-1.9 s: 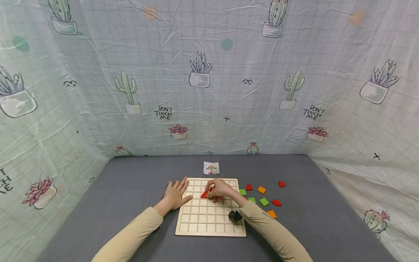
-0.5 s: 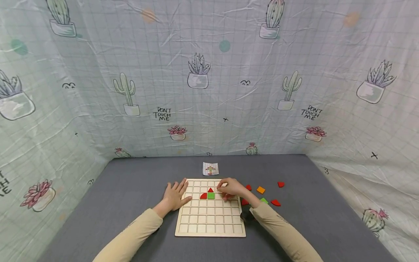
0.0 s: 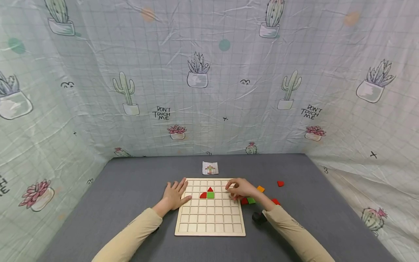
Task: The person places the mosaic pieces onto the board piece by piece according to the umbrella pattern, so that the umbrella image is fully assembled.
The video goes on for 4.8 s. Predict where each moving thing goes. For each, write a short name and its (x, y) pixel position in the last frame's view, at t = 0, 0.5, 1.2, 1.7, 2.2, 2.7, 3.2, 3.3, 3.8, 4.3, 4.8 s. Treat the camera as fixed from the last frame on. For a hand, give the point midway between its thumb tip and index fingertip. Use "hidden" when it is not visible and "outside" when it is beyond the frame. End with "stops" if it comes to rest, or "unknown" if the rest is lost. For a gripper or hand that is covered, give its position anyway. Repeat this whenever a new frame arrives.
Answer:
right hand: (226, 191) (243, 193) (273, 188) (278, 185) (279, 184) (277, 186) (276, 187) (276, 186) (276, 188) (274, 186) (272, 185)

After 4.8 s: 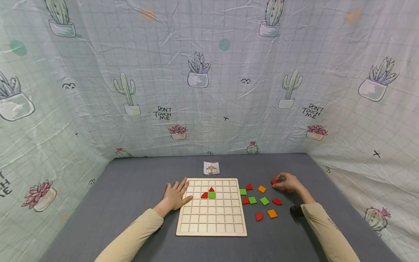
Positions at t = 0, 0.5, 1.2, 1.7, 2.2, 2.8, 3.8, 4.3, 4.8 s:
red quarter-circle mosaic piece: (274, 182) (269, 182) (255, 185) (241, 191) (231, 196) (224, 196) (220, 195) stops
right hand: (273, 185) (268, 184) (254, 188) (241, 194) (230, 199) (222, 197) stops

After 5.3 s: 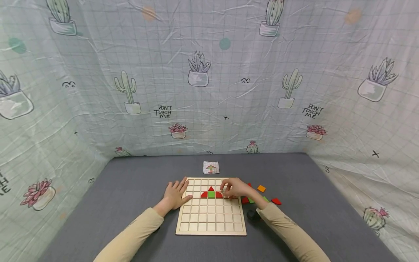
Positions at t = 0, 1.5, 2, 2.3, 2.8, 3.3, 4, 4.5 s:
orange square mosaic piece: (261, 188) (261, 188) (261, 189) (259, 186) (259, 186) (259, 185) (251, 187) (242, 190)
right hand: (221, 194) (260, 187) (261, 189) (260, 188) (260, 188) (260, 187) (252, 189) (243, 193)

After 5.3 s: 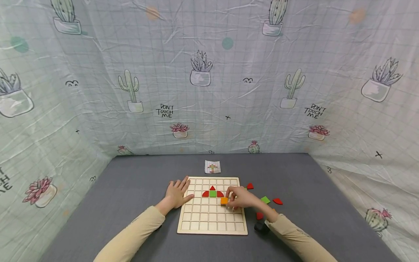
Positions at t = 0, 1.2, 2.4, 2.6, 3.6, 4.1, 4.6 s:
orange square mosaic piece: (224, 201) (213, 200) stops
right hand: (225, 203) (214, 203) (215, 201) (217, 200) (252, 196) (264, 197) (264, 199)

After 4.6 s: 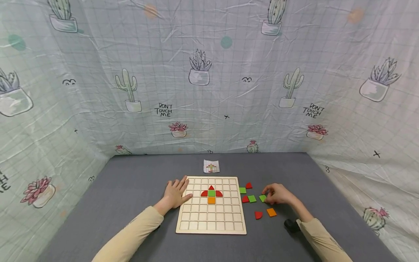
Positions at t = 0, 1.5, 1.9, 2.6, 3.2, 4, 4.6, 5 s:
green square mosaic piece: (263, 198) (260, 194) (260, 192) (256, 193) (246, 195) (231, 201) (222, 200) (219, 200)
right hand: (263, 199) (262, 195) (262, 195) (258, 196) (247, 198) (233, 204) (224, 202) (222, 202)

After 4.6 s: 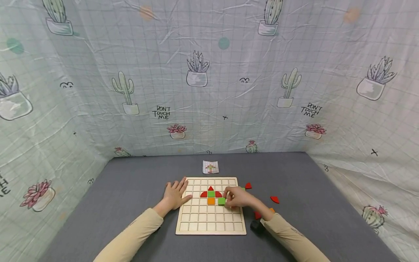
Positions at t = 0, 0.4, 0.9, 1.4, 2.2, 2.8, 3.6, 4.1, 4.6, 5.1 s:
right hand: (224, 203) (221, 203) (221, 202) (221, 203) (236, 195) (252, 198) stops

